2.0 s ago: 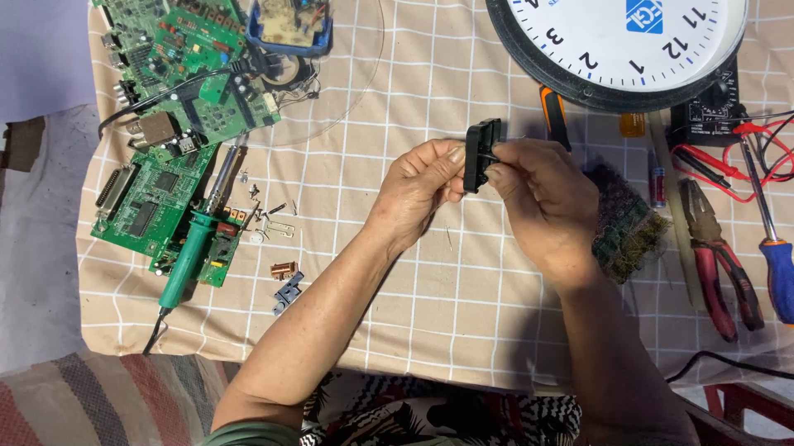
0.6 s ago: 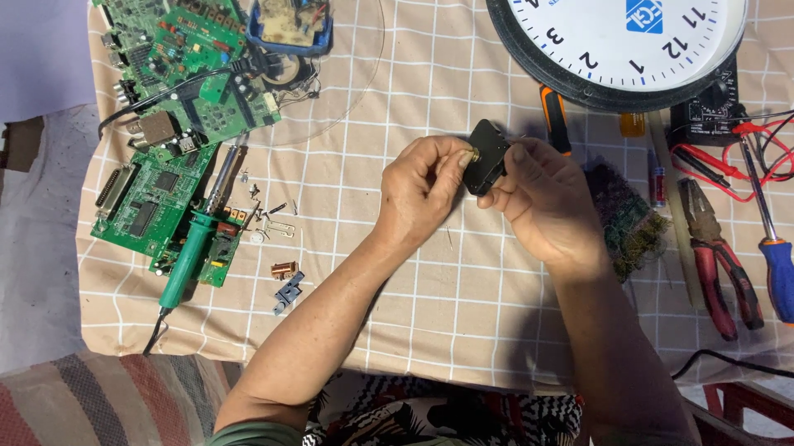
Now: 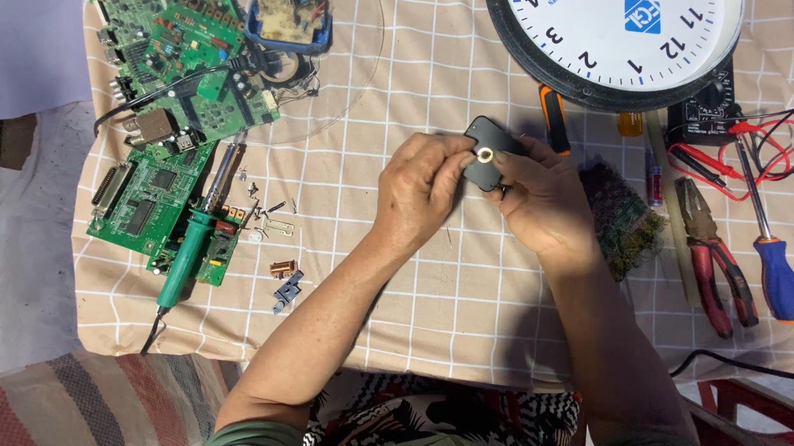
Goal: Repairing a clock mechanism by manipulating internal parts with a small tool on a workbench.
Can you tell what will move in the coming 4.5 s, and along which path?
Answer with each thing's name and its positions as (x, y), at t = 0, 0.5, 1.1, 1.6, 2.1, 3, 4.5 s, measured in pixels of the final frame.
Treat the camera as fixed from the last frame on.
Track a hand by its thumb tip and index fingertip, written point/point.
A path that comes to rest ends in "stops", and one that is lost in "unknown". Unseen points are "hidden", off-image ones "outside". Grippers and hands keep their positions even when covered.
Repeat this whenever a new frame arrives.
black square clock movement: (489, 152) (488, 157) (477, 160) (477, 160) (473, 162) (468, 145) (475, 145)
brass shaft nut: (485, 155) (485, 160) (477, 164) (479, 165) (474, 168) (472, 157) (483, 156)
left hand: (471, 150)/(473, 144) (471, 153)/(463, 138) (471, 168)/(469, 155) (477, 167)/(475, 162) (470, 171)/(470, 170) (471, 153)/(471, 155) (476, 174)/(479, 144)
right hand: (492, 154)/(498, 143) (486, 157)/(496, 141) (479, 170)/(489, 145) (482, 175)/(492, 149) (470, 179)/(485, 157) (479, 159)/(483, 152) (491, 153)/(493, 152)

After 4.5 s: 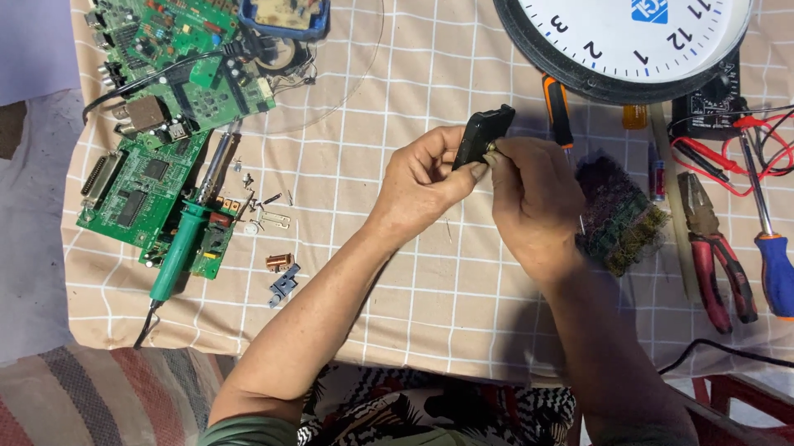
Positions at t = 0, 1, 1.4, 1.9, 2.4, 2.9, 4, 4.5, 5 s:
black square clock movement: (481, 138) (484, 137) (482, 138) (481, 138) (485, 140) (492, 144) (416, 98) (423, 102) (427, 107)
brass shaft nut: (490, 149) (494, 145) (491, 145) (490, 146) (494, 150) hidden (419, 96) (427, 102) (431, 107)
short clock hour hand: hidden hidden hidden hidden hidden hidden (442, 193) (432, 187) (461, 153)
left hand: (481, 168)/(485, 137) (478, 173)/(484, 142) (478, 171)/(479, 138) (479, 169)/(481, 140) (476, 170)/(481, 141) (486, 169)/(501, 143) (419, 106)/(408, 114) (426, 113)/(422, 116) (429, 115)/(420, 120)
right hand: (498, 146)/(500, 145) (506, 147)/(507, 140) (496, 148)/(489, 142) (501, 150)/(493, 145) (499, 155)/(496, 155) (509, 160)/(502, 167) (472, 174)/(460, 163) (465, 180)/(455, 184) (482, 180)/(488, 175)

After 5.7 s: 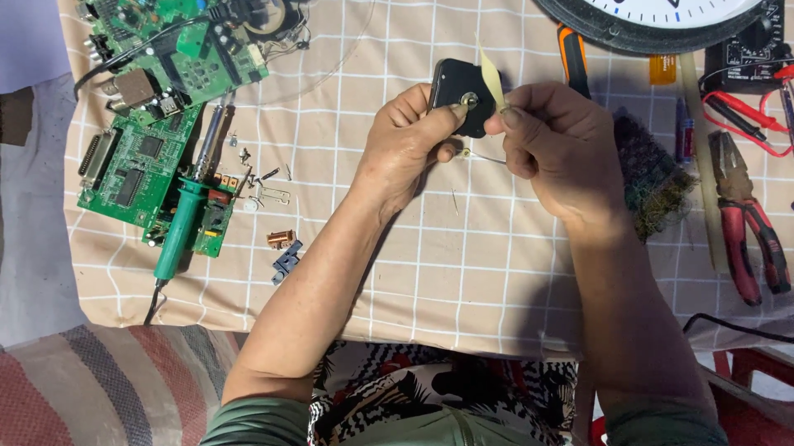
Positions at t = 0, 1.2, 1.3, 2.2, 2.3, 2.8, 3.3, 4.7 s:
black square clock movement: (464, 98) (470, 105) (471, 105) (475, 103) (474, 103) (472, 104) (474, 106) (411, 64)
brass shaft nut: (469, 100) (477, 111) (476, 113) hidden hidden hidden hidden (416, 64)
short clock hour hand: (491, 79) (465, 74) (466, 79) (470, 95) (470, 95) (465, 86) (454, 81) (378, 40)
left hand: (463, 109)/(459, 106) (470, 122)/(469, 113) (470, 123)/(470, 114) (470, 121)/(472, 111) (476, 121)/(472, 112) (479, 113)/(475, 113) (474, 114)/(476, 111) (410, 65)/(405, 78)
right hand: (509, 111)/(508, 106) (488, 113)/(493, 110) (486, 114)/(492, 112) (488, 111)/(493, 101) (492, 112)/(494, 102) (487, 115)/(490, 103) (483, 119)/(490, 104) (453, 151)/(453, 144)

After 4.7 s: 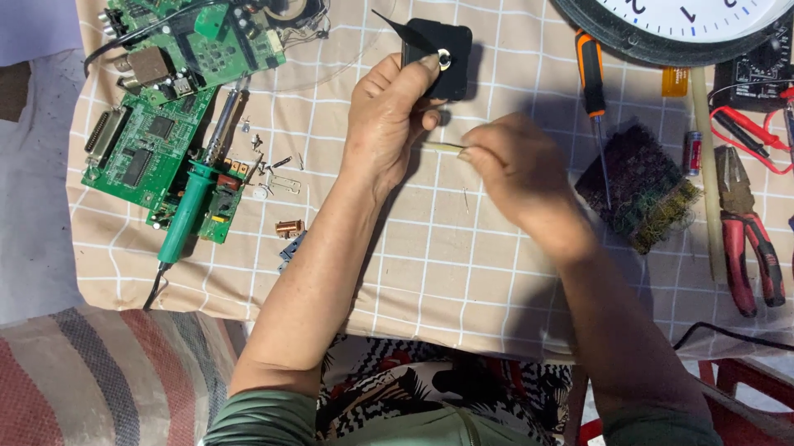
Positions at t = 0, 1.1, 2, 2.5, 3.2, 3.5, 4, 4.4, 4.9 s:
black square clock movement: (438, 59) (446, 64) (451, 68) (466, 81) (484, 95) (482, 96) (475, 92) (478, 90) (498, 110)
brass shaft nut: (443, 59) (452, 66) (456, 69) (471, 83) (488, 97) (485, 96) (479, 93) (482, 92) (502, 113)
short clock hour hand: (407, 33) (417, 39) (422, 41) (442, 54) (459, 64) (456, 67) (446, 64) (450, 64) (474, 81)
long clock minute hand: (443, 147) (453, 187) (495, 174) (558, 94) (565, 110) (485, 161) (469, 145) (563, 115) (558, 118)
left hand: (437, 60)/(431, 73) (445, 66)/(438, 79) (451, 68)/(439, 85) (466, 83)/(463, 92) (482, 97)/(471, 109) (478, 94)/(461, 112) (472, 100)/(470, 103) (477, 91)/(462, 104) (496, 112)/(484, 120)
right hand: (468, 150)/(469, 143) (480, 192)/(468, 165) (511, 180)/(485, 170) (558, 118)/(563, 98) (561, 117)/(558, 104) (541, 113)/(536, 104) (477, 164)/(475, 153) (543, 127)/(531, 123) (565, 123)/(562, 109)

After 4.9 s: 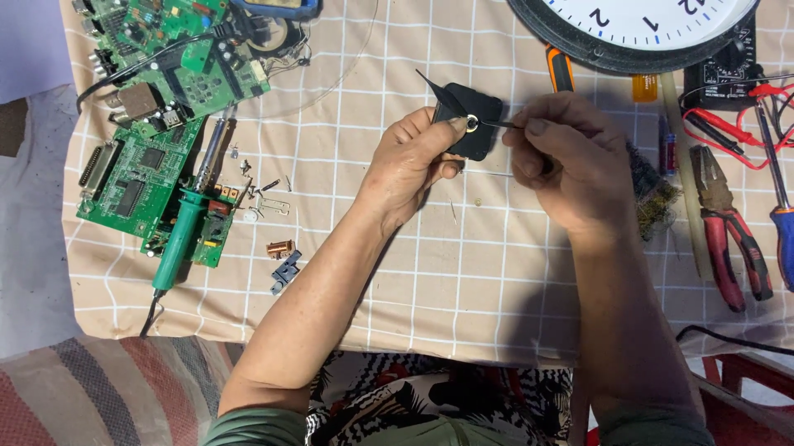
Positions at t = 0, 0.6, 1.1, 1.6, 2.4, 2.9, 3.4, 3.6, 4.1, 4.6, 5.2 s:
black square clock movement: (468, 121) (467, 121) (467, 120) (458, 117) (459, 118) (464, 122) (468, 124) (469, 124) (457, 111) (437, 94) (441, 96)
brass shaft nut: (471, 124) (471, 123) (470, 124) (462, 118) (463, 120) (467, 125) (471, 128) (473, 128) (459, 113) (439, 96) (443, 98)
short clock hour hand: (443, 95) (442, 95) (442, 94) (433, 92) (436, 93) (440, 98) (443, 101) (446, 100) (434, 84) (411, 67) (415, 69)
long clock minute hand: (521, 126) (525, 122) (531, 118) (545, 112) (558, 109) (549, 111) (551, 111) (549, 111) (548, 109) (507, 146) (495, 146)
left hand: (466, 123)/(455, 132) (464, 124)/(455, 132) (465, 124)/(450, 133) (455, 118)/(446, 127) (457, 120)/(452, 128) (461, 125)/(454, 133) (464, 128)/(454, 139) (466, 128)/(458, 139) (452, 115)/(447, 121) (433, 95)/(429, 105) (436, 96)/(430, 109)
right hand: (531, 131)/(526, 118) (521, 124)/(522, 113) (517, 122)/(514, 106) (530, 111)/(530, 100) (532, 107)/(541, 102) (533, 104)/(532, 105) (535, 105)/(534, 102) (536, 103)/(531, 103) (535, 102)/(529, 102) (494, 158)/(494, 160) (480, 154)/(482, 154)

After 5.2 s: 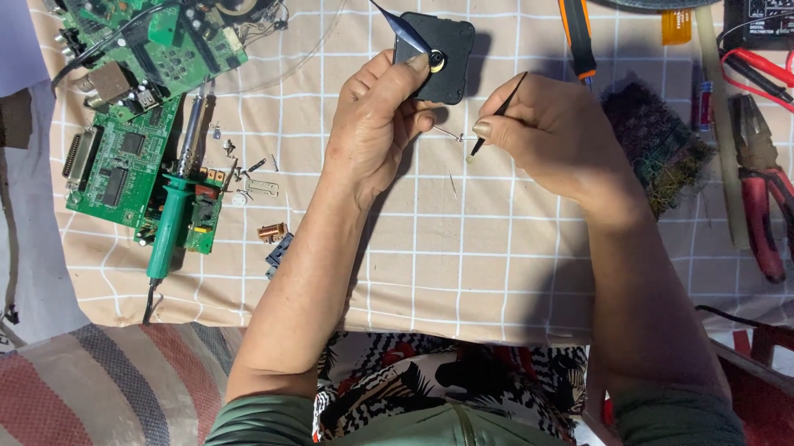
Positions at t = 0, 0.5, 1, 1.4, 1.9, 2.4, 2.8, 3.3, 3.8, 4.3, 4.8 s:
black square clock movement: (433, 58) (436, 59) (434, 60) (426, 53) (428, 54) (427, 55) (428, 56) (430, 56) (438, 62) (477, 96) (477, 99)
brass shaft nut: (435, 61) (439, 62) (438, 62) (429, 56) (430, 56) (431, 57) (432, 58) (435, 58) (441, 65) (480, 100) (483, 107)
short clock hour hand: (401, 27) (403, 28) (402, 28) (392, 24) (394, 25) (394, 25) (395, 24) (397, 25) (406, 31) (451, 65) (456, 69)
long clock minute hand: (499, 113) (490, 122) (494, 113) hidden hidden hidden hidden hidden (513, 155) (542, 101) (532, 103)
tiny metal ring nut: (469, 159) (469, 159) (469, 159) (469, 159) (469, 159) (469, 159) (469, 159) (472, 141) (476, 122) (512, 104) (499, 106)
left hand: (427, 58)/(421, 75) (431, 59)/(425, 77) (428, 60)/(420, 77) (419, 55)/(407, 77) (421, 54)/(415, 68) (421, 54)/(415, 70) (422, 55)/(421, 67) (425, 57)/(420, 74) (433, 63)/(424, 77) (470, 96)/(455, 112) (474, 105)/(463, 114)
right hand: (483, 123)/(485, 123) (475, 134)/(478, 131) (472, 125)/(476, 124) (462, 153)/(477, 160) (461, 162)/(469, 164) (468, 159)/(464, 158) (474, 155)/(467, 153) (467, 162)/(470, 165) (497, 127)/(498, 133) (515, 107)/(512, 119) (508, 112)/(503, 121)

